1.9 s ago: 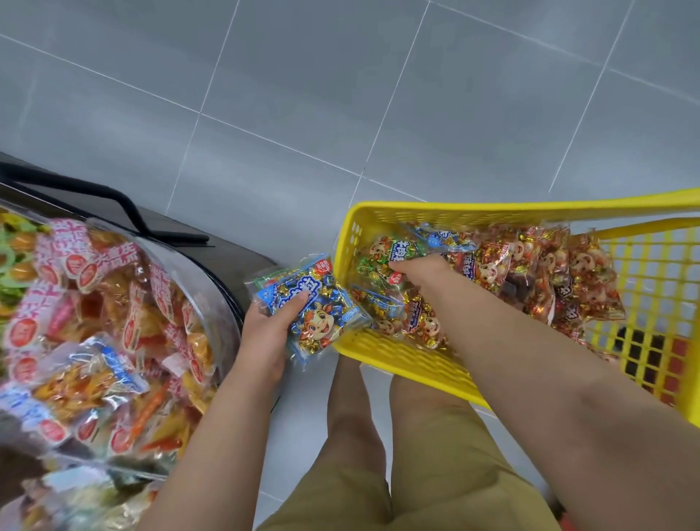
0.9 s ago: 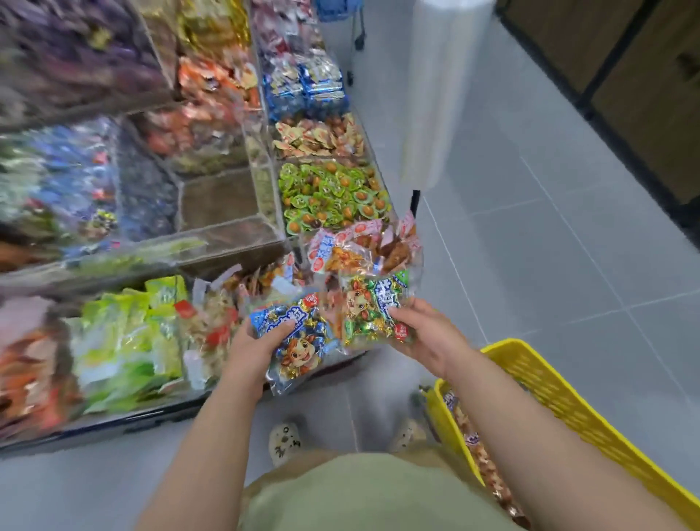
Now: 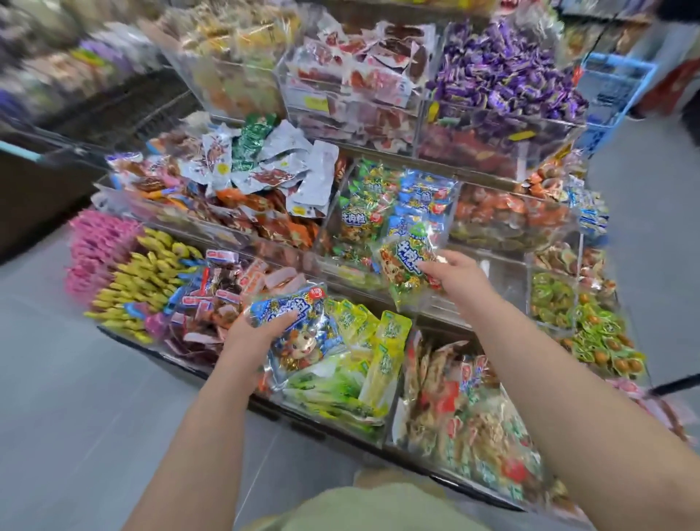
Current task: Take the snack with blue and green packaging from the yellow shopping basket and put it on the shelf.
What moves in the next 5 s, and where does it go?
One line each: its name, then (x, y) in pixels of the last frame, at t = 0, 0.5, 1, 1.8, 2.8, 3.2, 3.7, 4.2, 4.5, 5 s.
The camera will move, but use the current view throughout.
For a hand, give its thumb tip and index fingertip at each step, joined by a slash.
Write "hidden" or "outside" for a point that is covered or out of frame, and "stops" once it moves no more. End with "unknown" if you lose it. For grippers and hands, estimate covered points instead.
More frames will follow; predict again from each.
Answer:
blue beef snack packet: (295, 331) (291, 296) (285, 264) (311, 279) (292, 258) (291, 260) (289, 262) (296, 270) (294, 272) (304, 265)
green beef snack packet: (407, 261) (357, 217) (351, 223) (351, 206) (351, 206) hidden hidden hidden hidden hidden
green beef snack packet: hidden (284, 250) (278, 210) (319, 225) (353, 243) stops
left hand: (299, 311)/(276, 306) (289, 264)/(269, 256) (265, 221)/(275, 208) (293, 239)/(315, 224) (280, 222)/(292, 220) (281, 223)/(289, 225) (273, 221)/(288, 230) (288, 231)/(297, 237) (285, 236)/(294, 238) (287, 224)/(298, 232)
right hand: (412, 260)/(424, 252) (356, 216)/(362, 207) (345, 251)/(356, 205) (321, 221)/(329, 211) (352, 252)/(368, 241) (348, 224)/(381, 211) (352, 241)/(361, 215) (338, 249)/(344, 206) (335, 253)/(345, 203) (340, 207)/(366, 183)

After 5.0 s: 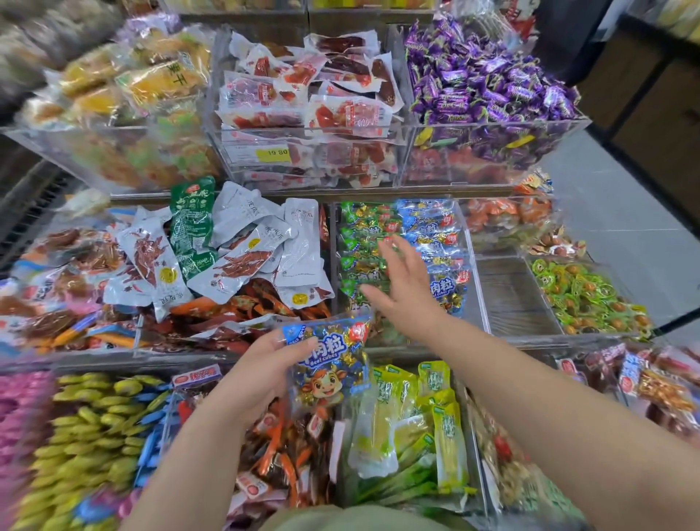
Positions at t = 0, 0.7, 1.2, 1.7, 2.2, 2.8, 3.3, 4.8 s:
blue beef snack packet: (328, 360) (439, 286) (425, 291) (425, 291) (425, 291) (425, 291) hidden hidden
left hand: (320, 341)/(326, 337) (401, 316)/(393, 254) (394, 321)/(384, 254) (388, 330)/(382, 248) (395, 299)/(379, 256) (462, 506)/(463, 515) outside outside
right hand: (361, 283)/(376, 240) (465, 276)/(463, 258) (415, 324)/(422, 260) (410, 317)/(418, 251) (424, 292)/(430, 248) outside outside outside

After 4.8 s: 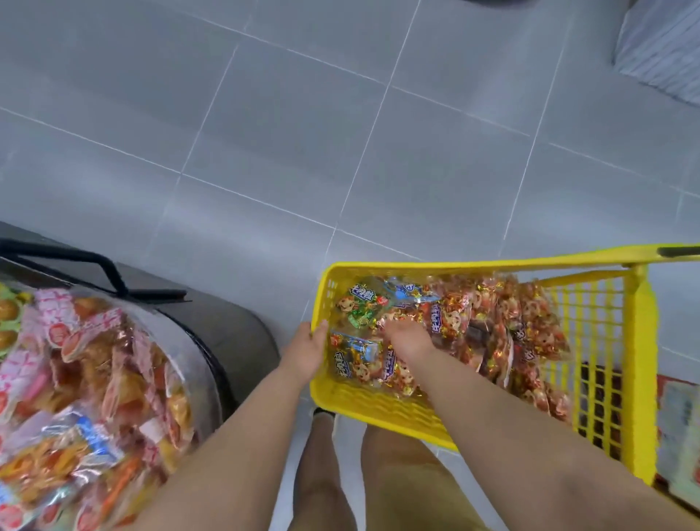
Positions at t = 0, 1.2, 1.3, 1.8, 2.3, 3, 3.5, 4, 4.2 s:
green beef snack packet: (363, 307) (348, 367) (346, 361) (299, 348) (280, 354) (251, 364) hidden hidden hidden
blue beef snack packet: (409, 292) (409, 292) (409, 292) (400, 297) (318, 375) (261, 400) (215, 445) outside outside
blue beef snack packet: (357, 356) (357, 356) (357, 356) (357, 356) (359, 351) (361, 344) (406, 417) outside outside
left hand: (323, 318)/(321, 333) (352, 353)/(349, 343) (349, 348)/(348, 341) (298, 332)/(299, 327) (319, 369)/(313, 351) (268, 382)/(262, 367) (231, 418)/(213, 392) outside outside
right hand: (392, 333)/(386, 331) (366, 373)/(363, 361) (367, 349)/(360, 347) (407, 289)/(404, 296) (338, 373)/(342, 372) (363, 345)/(372, 341) (425, 385)/(401, 371) outside outside

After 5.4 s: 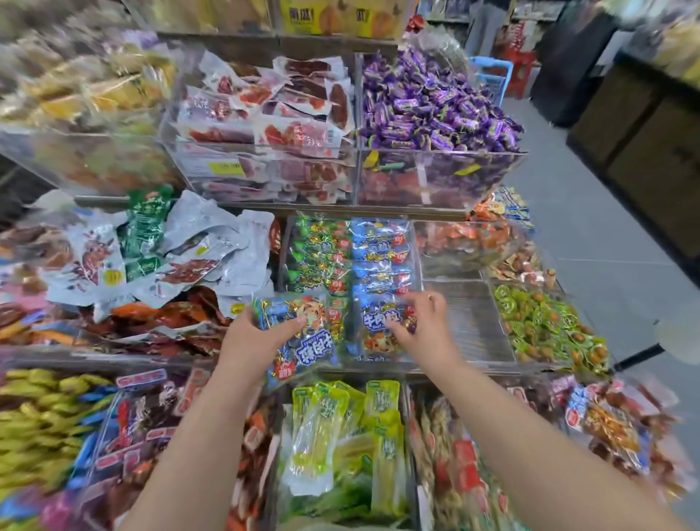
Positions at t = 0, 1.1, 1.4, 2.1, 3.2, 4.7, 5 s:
green beef snack packet: (287, 301) (303, 298) (301, 306) (297, 324) (315, 323) stops
blue beef snack packet: (299, 337) (313, 336) (328, 335) (394, 318) (376, 324) stops
blue beef snack packet: (383, 325) (392, 312) stops
left hand: (308, 321)/(281, 309) (322, 321)/(302, 311) (334, 317)/(307, 311) (298, 295)/(260, 295) (305, 329)/(284, 290) (307, 349)/(317, 283) (329, 345)/(324, 300)
right hand: (383, 324)/(398, 300) (378, 326)/(411, 271) (371, 328)/(373, 316) (418, 323)/(403, 307) (384, 331)/(383, 285) (376, 345)/(380, 283) (375, 347)/(381, 285)

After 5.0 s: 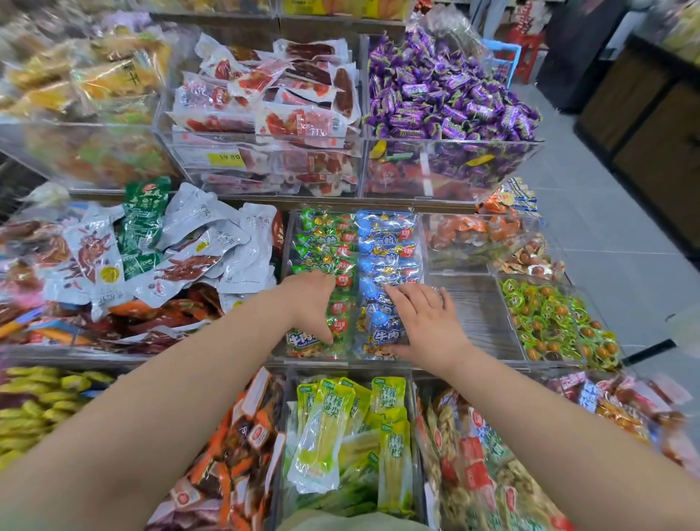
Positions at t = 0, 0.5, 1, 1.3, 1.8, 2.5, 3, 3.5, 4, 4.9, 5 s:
green beef snack packet: (319, 327) (315, 324) (334, 334) stops
blue beef snack packet: (382, 325) (382, 325) (383, 327) (389, 322) (492, 254) (449, 228) (382, 220) (378, 247) (386, 245) hidden hidden
left hand: (335, 344)/(329, 297) (326, 328)/(322, 297) (364, 310)/(349, 254) (391, 292)/(383, 291) (399, 330)/(399, 281) (399, 339)/(400, 274) (399, 342)/(405, 280) (398, 341)/(402, 278) (394, 329)/(386, 239) (399, 306)/(392, 295) (395, 311)/(385, 301)
right hand: (382, 345)/(388, 282) (383, 348)/(389, 286) (378, 352)/(384, 279) (409, 361)/(410, 331) (486, 270)/(500, 258) (457, 246)/(462, 222) (397, 217)/(389, 195) (390, 256)/(379, 254) (384, 270)/(390, 237) (410, 307)/(425, 325) (412, 313)/(423, 330)

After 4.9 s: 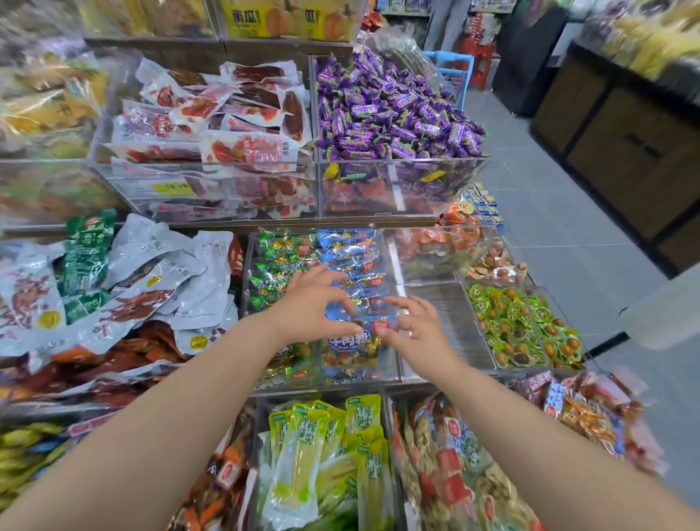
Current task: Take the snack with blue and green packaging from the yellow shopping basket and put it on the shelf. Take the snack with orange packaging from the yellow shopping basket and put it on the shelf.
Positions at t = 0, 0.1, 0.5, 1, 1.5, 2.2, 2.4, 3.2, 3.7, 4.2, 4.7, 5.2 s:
left hand: (361, 328)/(354, 317) (359, 333)/(348, 323) (350, 345)/(347, 293) (355, 332)/(341, 264) (373, 315)/(361, 274) outside outside outside outside outside outside outside
right hand: (375, 327)/(390, 344) (377, 333)/(390, 349) (374, 337)/(392, 316) (363, 317)/(368, 284) (404, 314)/(406, 299) outside outside outside outside outside outside outside

